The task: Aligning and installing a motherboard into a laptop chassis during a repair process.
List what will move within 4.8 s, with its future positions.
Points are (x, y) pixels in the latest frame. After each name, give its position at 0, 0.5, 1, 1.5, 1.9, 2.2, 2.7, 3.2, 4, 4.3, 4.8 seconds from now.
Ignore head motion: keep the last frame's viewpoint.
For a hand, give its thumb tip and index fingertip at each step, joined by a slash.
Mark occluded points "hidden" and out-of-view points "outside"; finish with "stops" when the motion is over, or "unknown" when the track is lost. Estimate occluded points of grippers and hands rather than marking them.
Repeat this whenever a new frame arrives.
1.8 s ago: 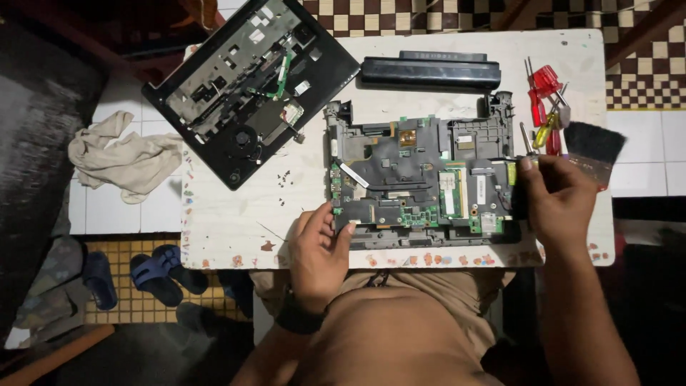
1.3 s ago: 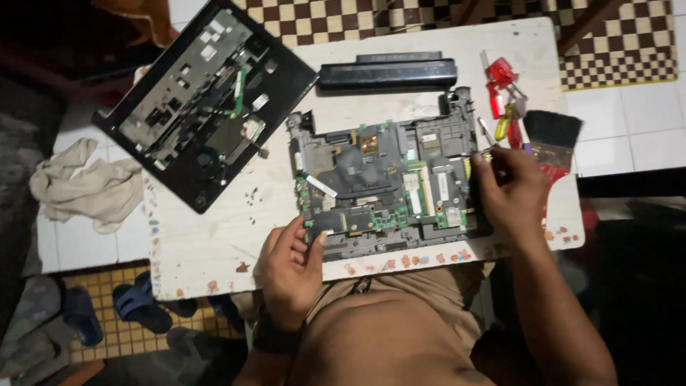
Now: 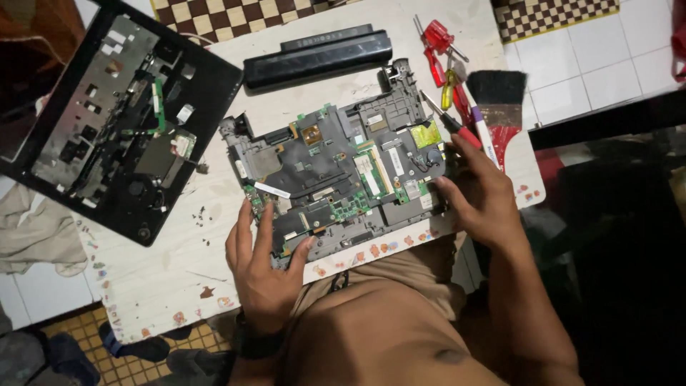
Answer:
left hand: (310, 239)/(271, 204) (296, 236)/(261, 210) (293, 231)/(257, 208) (293, 232)/(254, 210) (295, 230)/(252, 211) (292, 236)/(246, 217) (282, 248)/(250, 226) (286, 249)/(255, 229) (282, 240)/(248, 218) stops
right hand: (440, 181)/(454, 137) (462, 183)/(461, 157) (466, 179)/(458, 159) (454, 180)/(453, 174) (454, 180)/(453, 171) (454, 170)/(452, 161) (453, 171)/(451, 164) (447, 179)/(452, 171) (440, 171)/(448, 155) (439, 167)/(447, 150) (448, 168)/(448, 154)

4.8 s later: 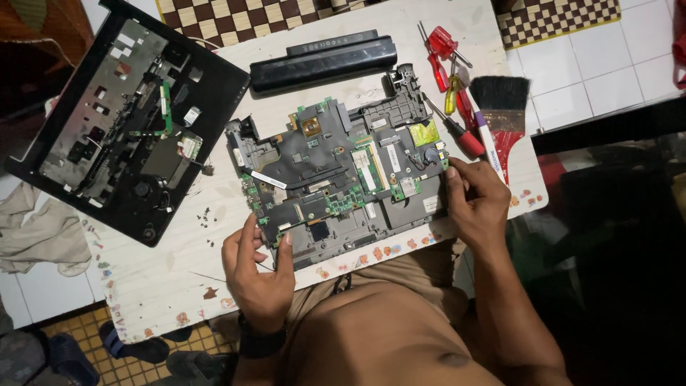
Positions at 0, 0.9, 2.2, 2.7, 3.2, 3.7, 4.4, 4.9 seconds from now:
laptop motherboard: (341, 167) (345, 166) (365, 200) (362, 196) (344, 161) (344, 166) stops
left hand: (286, 238)/(251, 217) (283, 240)/(252, 219) (246, 277)/(260, 275) (196, 215)/(193, 206) (246, 174)/(229, 160) (255, 177)/(238, 166) (253, 179)/(233, 165) (257, 181)/(227, 166)
right hand: (451, 171)/(451, 157) (454, 177)/(453, 165) (519, 194)/(524, 181) (552, 135)/(529, 102) (430, 111)/(435, 116) (417, 128)/(431, 129) (418, 133)/(432, 120) (433, 132)/(443, 112)

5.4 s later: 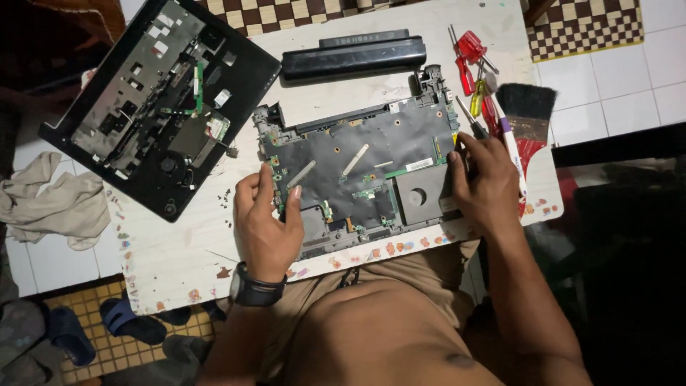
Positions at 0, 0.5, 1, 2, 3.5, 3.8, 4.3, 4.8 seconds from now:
left hand: (293, 190)/(265, 166) (287, 200)/(264, 179) (286, 200)/(265, 177) (275, 204)/(265, 178) (282, 217)/(268, 190) (283, 216)/(268, 193) (278, 213)/(266, 190) (263, 188)/(251, 172)
right hand: (454, 155)/(459, 137) (464, 167)/(460, 140) (451, 159)/(459, 140) (438, 167)/(458, 144) (461, 169)/(464, 146) (458, 168)/(462, 146) (463, 161)/(467, 142) (484, 132)/(489, 121)

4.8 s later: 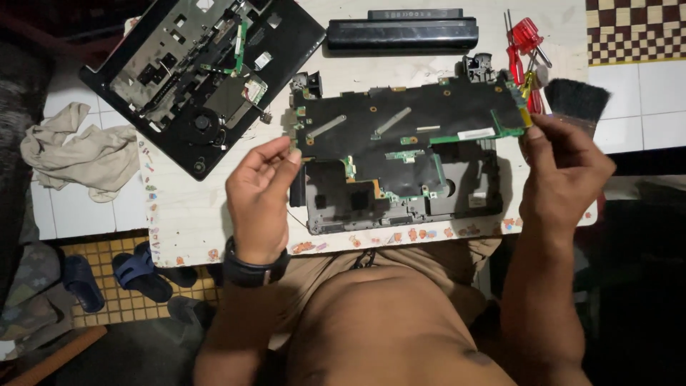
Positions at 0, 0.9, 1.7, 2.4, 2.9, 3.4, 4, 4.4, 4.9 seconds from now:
laptop motherboard: (405, 129) (407, 143) (399, 145) (398, 145) (398, 146) (394, 146) (394, 147) (399, 145) (398, 142)
left hand: (298, 157)/(286, 139) (299, 172)/(290, 154) (311, 182)/(301, 169) (311, 183)/(296, 165) (310, 183)/(296, 165) (305, 183)/(294, 166) (303, 183)/(292, 165) (308, 181)/(299, 163) (314, 178)/(301, 159)
right hand: (530, 126)/(538, 115) (528, 141)/(534, 134) (502, 155)/(505, 143) (497, 157)/(505, 142) (495, 158)/(504, 144) (492, 157)/(503, 143) (489, 160)/(501, 148) (497, 157)/(509, 143) (494, 155)/(505, 140)

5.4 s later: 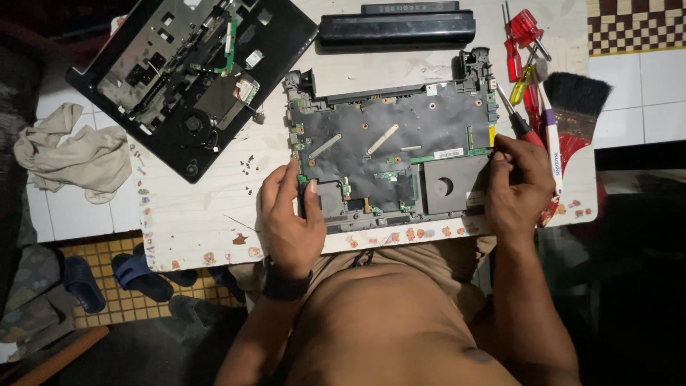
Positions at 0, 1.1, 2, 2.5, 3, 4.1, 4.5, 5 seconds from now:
left hand: (309, 183)/(294, 160) (306, 184)/(293, 164) (305, 186)/(296, 164) (293, 192)/(290, 166) (291, 195)/(288, 168) (306, 197)/(297, 171) (310, 198)/(301, 171) (312, 198)/(298, 169)
right hand: (502, 153)/(501, 133) (517, 165)/(513, 137) (506, 162)/(498, 137) (506, 159)/(495, 135) (502, 157)/(494, 135) (495, 156)/(490, 135) (493, 157)/(486, 140) (521, 164)/(525, 136)

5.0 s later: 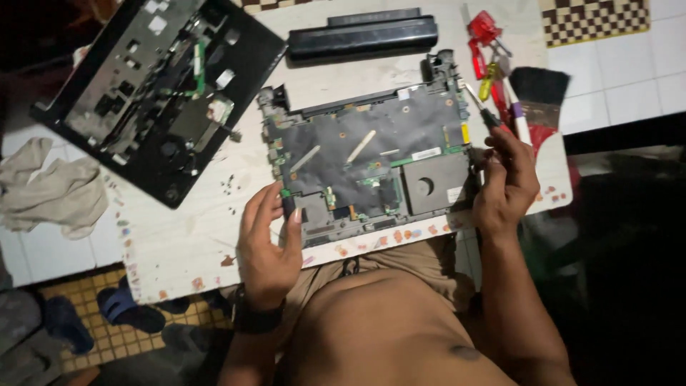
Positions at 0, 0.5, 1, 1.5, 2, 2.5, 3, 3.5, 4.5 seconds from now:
left hand: (294, 212)/(277, 185) (321, 224)/(277, 186) (316, 224)/(276, 184) (315, 224)/(274, 186) (315, 224)/(274, 187) (314, 224)/(274, 187) (313, 224)/(273, 187) (316, 224)/(274, 186) (297, 221)/(275, 188)
right hand: (494, 158)/(494, 130) (517, 163)/(531, 139) (509, 162)/(516, 143) (509, 162)/(519, 146) (504, 157)/(522, 149) (507, 161)/(519, 157) (502, 159)/(520, 154) stops

